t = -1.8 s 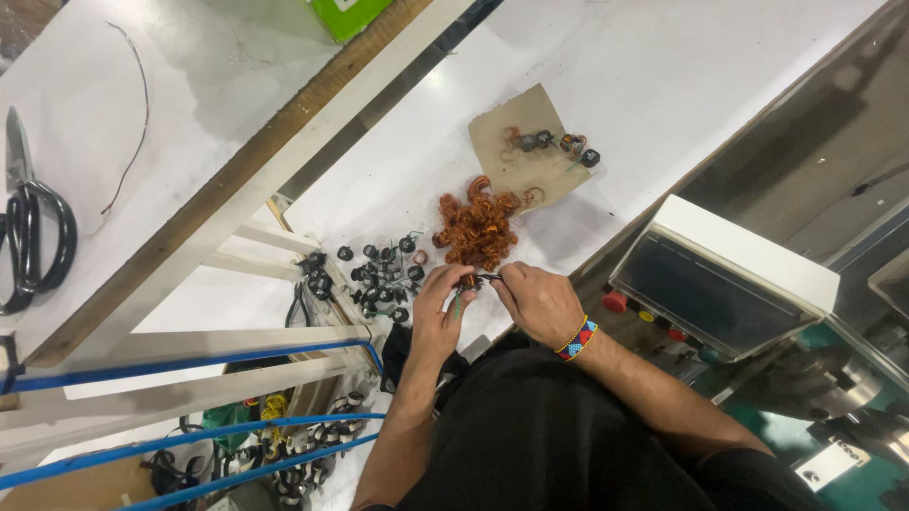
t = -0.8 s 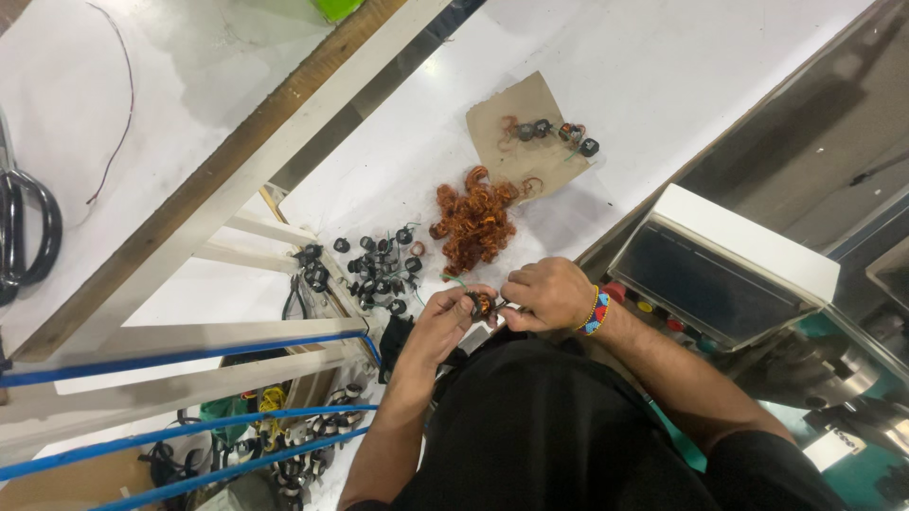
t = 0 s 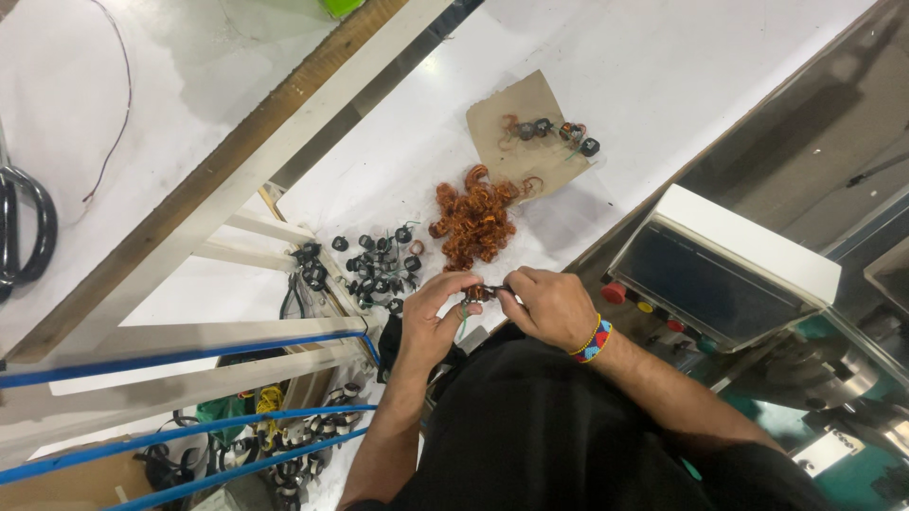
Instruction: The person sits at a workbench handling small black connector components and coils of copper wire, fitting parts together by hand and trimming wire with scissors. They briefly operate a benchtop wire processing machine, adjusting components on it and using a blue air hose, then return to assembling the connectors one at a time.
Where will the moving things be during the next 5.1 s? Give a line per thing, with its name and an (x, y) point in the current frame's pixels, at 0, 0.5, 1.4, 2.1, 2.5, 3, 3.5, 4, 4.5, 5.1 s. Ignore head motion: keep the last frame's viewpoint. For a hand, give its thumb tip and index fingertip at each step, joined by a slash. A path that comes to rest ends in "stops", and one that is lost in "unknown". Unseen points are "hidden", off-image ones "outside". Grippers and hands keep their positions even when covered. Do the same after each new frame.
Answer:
small black bobbin with copper winding and green lead: (476, 294) (489, 314) (476, 297) (486, 319) (487, 333) (477, 306) (480, 315) (470, 300) (467, 298) (478, 324)
black-handled knife: (501, 290) (516, 310) (512, 295) (510, 308) (512, 320) (516, 294) (510, 315) (491, 301) (499, 299) (505, 316)
left hand: (479, 306)/(474, 280) (477, 323)/(496, 305) (473, 305)/(476, 281) (489, 334)/(488, 301) (486, 345)/(493, 320) (487, 324)/(479, 291) (489, 329)/(482, 297) (459, 312)/(459, 292) (473, 314)/(465, 283) (481, 341)/(482, 309)
right hand: (501, 295)/(512, 290) (515, 315)/(531, 302) (512, 304)/(518, 291) (509, 318)/(523, 303) (515, 330)/(534, 310) (512, 303)/(522, 289) (513, 327)/(523, 309) (490, 308)/(501, 310) (502, 308)/(503, 299) (504, 324)/(520, 311)

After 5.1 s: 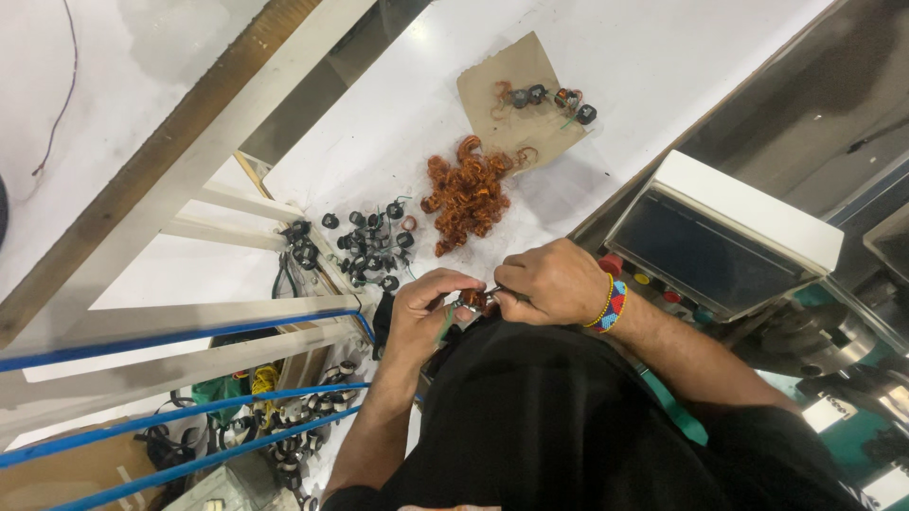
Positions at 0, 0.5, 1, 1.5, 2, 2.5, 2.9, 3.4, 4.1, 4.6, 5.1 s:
small black bobbin with copper winding and green lead: (473, 299) (482, 304) (449, 272) (456, 305) (449, 323) (445, 319) stops
black-handled knife: (500, 291) (506, 298) (497, 258) (494, 307) hidden hidden hidden hidden hidden hidden hidden
left hand: (476, 317)/(476, 284) (474, 313)/(488, 295) (458, 276)/(454, 256) (461, 305)/(454, 284) (452, 326)/(452, 305) (445, 327)/(441, 305) (442, 329)/(440, 309) (442, 329)/(443, 313) (446, 322)/(445, 300) (443, 324)/(446, 305) (441, 322)/(441, 306)
right hand: (499, 299)/(515, 285) (513, 302)/(527, 286) (501, 271)/(506, 266) (491, 325)/(499, 321) (472, 334)/(483, 331) (461, 333)/(473, 331) (461, 336)/(465, 330) (456, 339)/(462, 335) (453, 333)/(464, 328) stops

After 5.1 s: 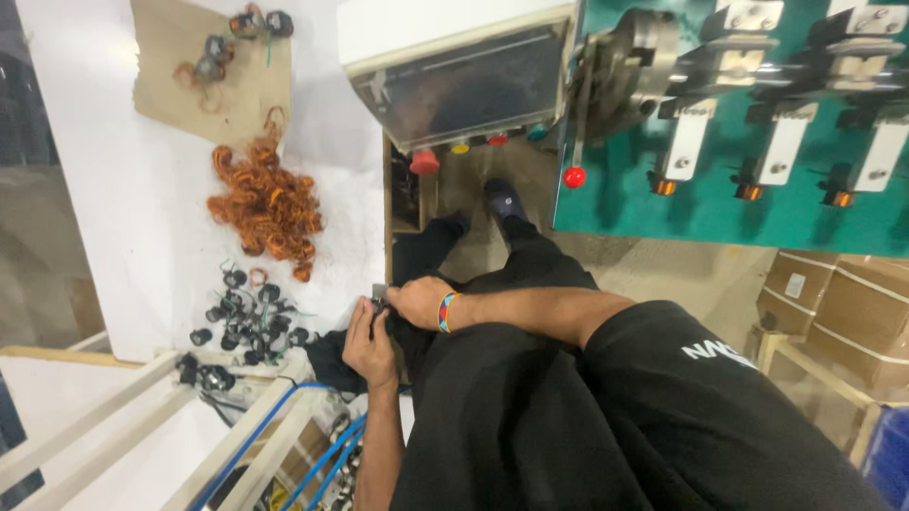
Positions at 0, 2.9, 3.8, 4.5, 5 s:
orange air blow gun: hidden hidden outside (670, 24) outside
blue air hose: (324, 460) hidden (534, 325) (631, 310) (789, 296)

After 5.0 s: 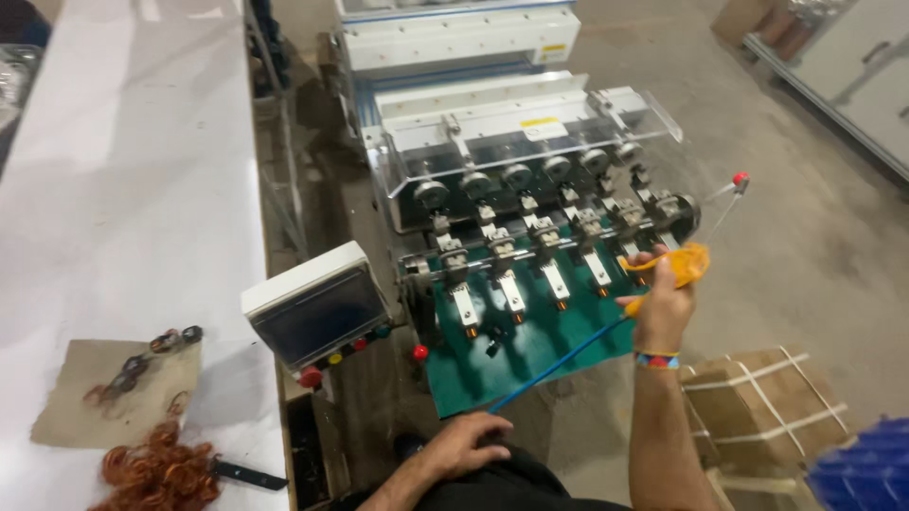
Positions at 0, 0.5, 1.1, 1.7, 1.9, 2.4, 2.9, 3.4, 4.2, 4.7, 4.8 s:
orange air blow gun: (679, 270) (651, 204) (639, 192) (625, 197) (617, 199) (589, 205) (552, 207) (517, 214) (500, 208) (600, 183) (572, 193)
blue air hose: (561, 362) (580, 338) (595, 323) (628, 345) (627, 337) (628, 364) (625, 383) (621, 389) (603, 361) (612, 341) (625, 348)
left hand: (505, 452)/(509, 425) (510, 428)/(518, 425) (550, 416)/(558, 397) (554, 441)/(564, 438) (551, 436)/(564, 431) (557, 459)/(567, 445) (556, 471)/(571, 460) (555, 478)/(571, 466) (547, 462)/(557, 453) (546, 445)/(558, 426) (548, 454)/(561, 437)
right hand: (658, 259)/(648, 248) (639, 173)/(622, 188) (630, 160)/(620, 177) (605, 181)/(602, 200) (598, 179)/(595, 201) (570, 190)/(572, 217) (531, 201)/(542, 227) (497, 213)/(512, 239) (479, 208)/(497, 233) (570, 181)/(587, 199) (551, 188)/(566, 211)

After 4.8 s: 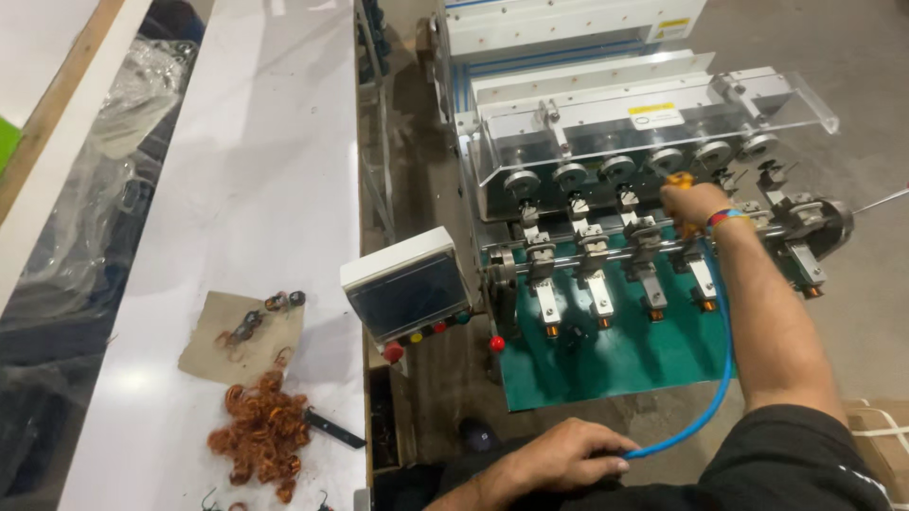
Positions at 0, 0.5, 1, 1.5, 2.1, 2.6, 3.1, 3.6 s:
orange air blow gun: (680, 190) (624, 205) (759, 195) (730, 181) (879, 299) (729, 389) (622, 400) (490, 370)
blue air hose: (727, 369) (718, 412) (690, 351) (722, 366) outside outside outside (527, 492)
left hand: (623, 468)/(639, 453) (625, 492)/(641, 477) (601, 455)/(613, 411) (605, 461)/(620, 431) outside outside outside (523, 399)/(514, 406)
right hand: (655, 183)/(670, 209) (616, 202)/(631, 229) (737, 183)/(747, 207) (708, 177)/(709, 208) (829, 291)/(826, 334) (712, 386)/(724, 425) (597, 400)/(617, 435) (487, 380)/(486, 380)

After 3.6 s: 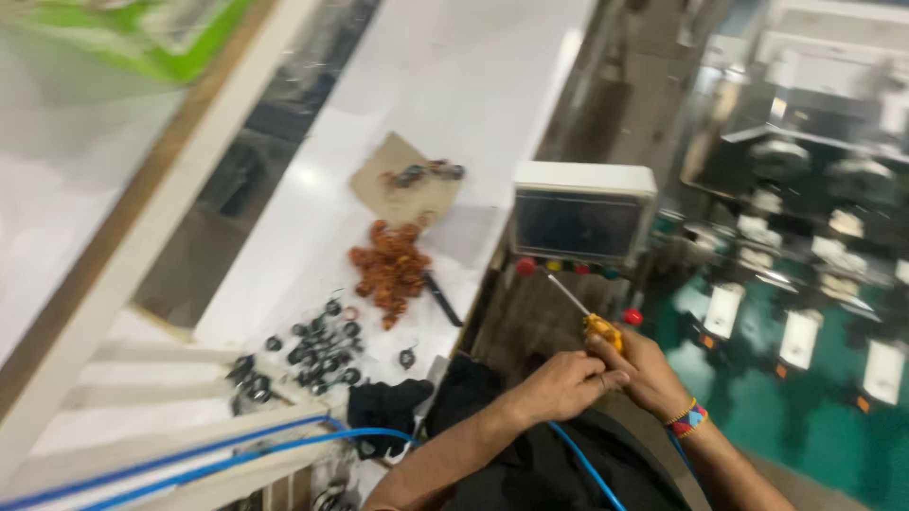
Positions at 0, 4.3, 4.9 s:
blue air hose: (579, 454) hidden outside
right hand: (595, 340)/(592, 338) (482, 411)/(471, 388) (430, 314)/(444, 291)

